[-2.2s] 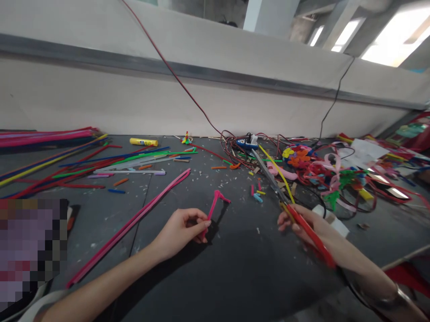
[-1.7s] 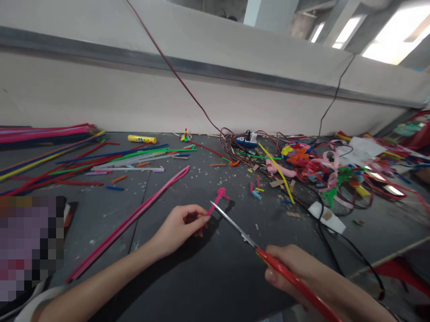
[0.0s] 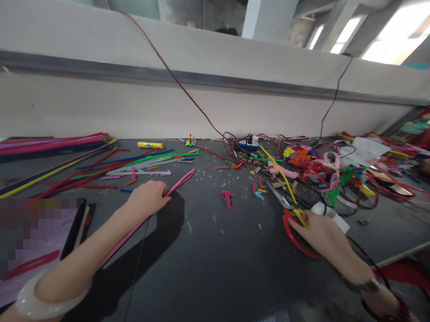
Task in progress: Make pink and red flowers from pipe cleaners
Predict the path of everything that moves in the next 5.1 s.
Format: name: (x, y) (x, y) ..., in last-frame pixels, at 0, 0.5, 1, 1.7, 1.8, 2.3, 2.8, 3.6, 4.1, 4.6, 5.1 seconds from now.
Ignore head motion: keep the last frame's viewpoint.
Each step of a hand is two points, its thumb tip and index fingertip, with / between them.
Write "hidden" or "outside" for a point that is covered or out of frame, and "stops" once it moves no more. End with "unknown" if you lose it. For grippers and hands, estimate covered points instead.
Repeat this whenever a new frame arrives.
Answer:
light pink pipe cleaner: (138, 224) (138, 196) (112, 182) (146, 210) (148, 227) (165, 254) (171, 252) (216, 210) (212, 209) (156, 219) (155, 220)
long dark pink pipe cleaner: (134, 232) (161, 207) (161, 222) stops
left hand: (172, 196)/(167, 198) (169, 185)/(170, 186) (172, 185)/(181, 179) (201, 206)/(210, 203) (208, 207)/(214, 212) (215, 209)/(216, 216) (212, 210)/(207, 225) (213, 215)/(217, 218) (211, 216)/(215, 218) (209, 212)/(212, 215) (211, 214)/(209, 223)
right hand: (292, 217)/(306, 227) (273, 202)/(264, 189) (224, 201)/(217, 206) (225, 216)/(222, 217) (223, 212)/(221, 210) (217, 210)/(209, 208) (216, 216)/(210, 207) (214, 207)/(215, 211) (214, 210)/(209, 213) (215, 213)/(212, 220) (217, 214)/(216, 223)

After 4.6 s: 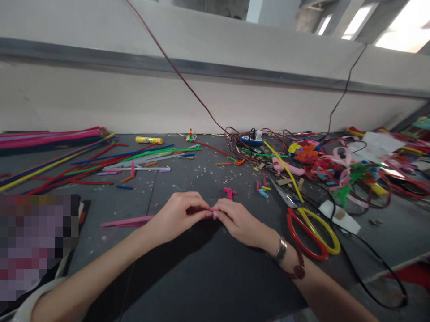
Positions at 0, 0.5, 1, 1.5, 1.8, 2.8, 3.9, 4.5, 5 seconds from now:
light pink pipe cleaner: (151, 218) (149, 220) (151, 223) (144, 234) (170, 264) (223, 273) (247, 270) (209, 215) (260, 256)
left hand: (210, 211)/(213, 215) (212, 214)/(210, 222) (215, 213)/(212, 222) (215, 209)/(211, 221) (214, 217)/(215, 224) (212, 213)/(209, 213) (210, 214)/(210, 208) (211, 212)/(208, 208) (209, 218)/(214, 217)
right hand: (217, 212)/(213, 220) (218, 213)/(217, 223) (216, 215)/(215, 222) (223, 213)/(215, 209) (222, 211)/(216, 213) (209, 223)/(206, 225) (212, 221)/(209, 228) (213, 221)/(212, 226) (212, 215)/(213, 223)

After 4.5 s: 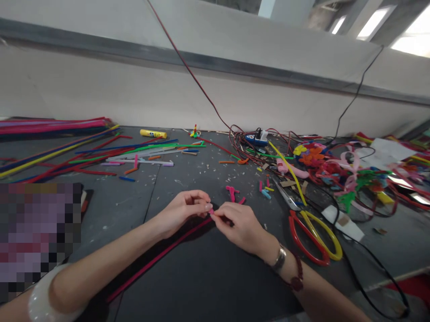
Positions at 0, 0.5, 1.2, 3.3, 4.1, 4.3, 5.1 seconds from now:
red and yellow scissors: (300, 219) (300, 219) (300, 219) (278, 255) (265, 250) (265, 249) (298, 207)
light pink pipe cleaner: (211, 211) (262, 256) (239, 260) (190, 238) (185, 237) (183, 237) (189, 208)
long dark pink pipe cleaner: (165, 252) (165, 252) (165, 252) (165, 252) (165, 252) (165, 252) (210, 204)
left hand: (214, 208)/(211, 204) (211, 214)/(216, 214) (219, 221)/(222, 220) (217, 207)/(214, 212) (218, 208)/(213, 221) (218, 208)/(215, 221) (211, 215)/(224, 211)
right hand: (215, 218)/(213, 223) (214, 212)/(215, 220) (221, 201)/(219, 205) (271, 258)/(291, 286) (255, 259)/(280, 283) (254, 260)/(281, 284) (292, 211)/(290, 209)

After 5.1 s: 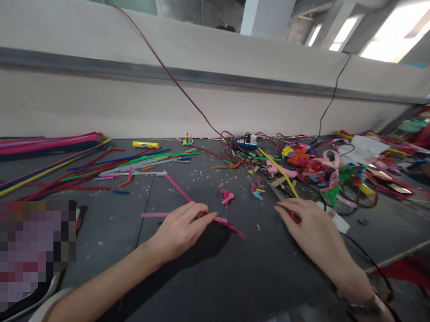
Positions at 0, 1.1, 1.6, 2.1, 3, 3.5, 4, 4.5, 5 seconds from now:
red and yellow scissors: (286, 206) (293, 217) stops
light pink pipe cleaner: (183, 216) (209, 209) (210, 212) (194, 239) (213, 210) (210, 208) (210, 210) (210, 216) (210, 217)
long dark pink pipe cleaner: (200, 211) (201, 193) stops
left hand: (204, 221)/(216, 216) (209, 214)/(209, 219) (209, 214)/(204, 224) (211, 228)/(203, 239) (208, 218)/(210, 222) (205, 218)/(210, 219) (207, 220)/(212, 221) (209, 218)/(212, 215) (208, 217)/(212, 221)
right hand: (281, 211)/(280, 209) (211, 214)/(207, 214) (211, 220)/(208, 208) (211, 231)/(208, 228) (210, 209)/(213, 216) (209, 213)/(208, 216) (213, 212)/(214, 222) stops

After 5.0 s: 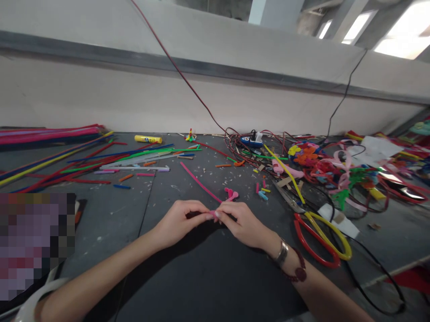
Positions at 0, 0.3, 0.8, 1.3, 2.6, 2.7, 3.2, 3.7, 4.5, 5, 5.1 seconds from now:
light pink pipe cleaner: (214, 216) (214, 217) (213, 212) (201, 238) (218, 224) (223, 228) (211, 213) (228, 225) (213, 213) (215, 217) (215, 219)
left hand: (212, 216)/(216, 220) (214, 218)/(213, 226) (210, 211)/(213, 220) (210, 217)/(211, 219) (210, 212)/(210, 219) (210, 211)/(209, 219) (210, 207)/(207, 217) (211, 208)/(211, 215) (209, 207)/(212, 212) (209, 207)/(209, 210) (210, 206)/(208, 209)
right hand: (218, 213)/(218, 225) (217, 212)/(215, 226) (222, 216)/(213, 212) (220, 211)/(214, 213) (210, 219)/(209, 227) (211, 219)/(210, 228) (215, 217)/(209, 216) (215, 210)/(213, 222) (217, 213)/(216, 223) (215, 218)/(208, 217) (215, 217)/(208, 215)

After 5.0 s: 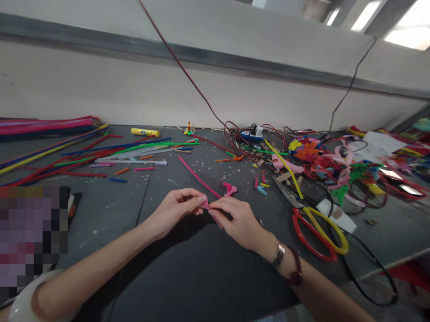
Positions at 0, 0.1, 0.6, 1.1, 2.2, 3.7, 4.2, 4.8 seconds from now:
red and yellow scissors: (303, 216) (303, 216) (303, 216) (303, 216) (303, 216) (305, 217) (289, 229) (253, 255)
light pink pipe cleaner: (212, 212) (212, 213) (216, 218) (222, 218) (208, 204) (213, 193) (216, 192) (222, 200)
left hand: (206, 201)/(206, 204) (207, 201)/(206, 204) (206, 203)/(203, 205) (207, 210)/(205, 210) (207, 206)/(210, 206) (211, 210)/(213, 209) (211, 210)/(209, 212) (211, 213)/(210, 217)
right hand: (213, 212)/(206, 212) (212, 212)/(205, 210) (211, 209)/(207, 216) (214, 210)/(218, 221) (217, 208)/(213, 213) (307, 222)/(311, 217) unknown

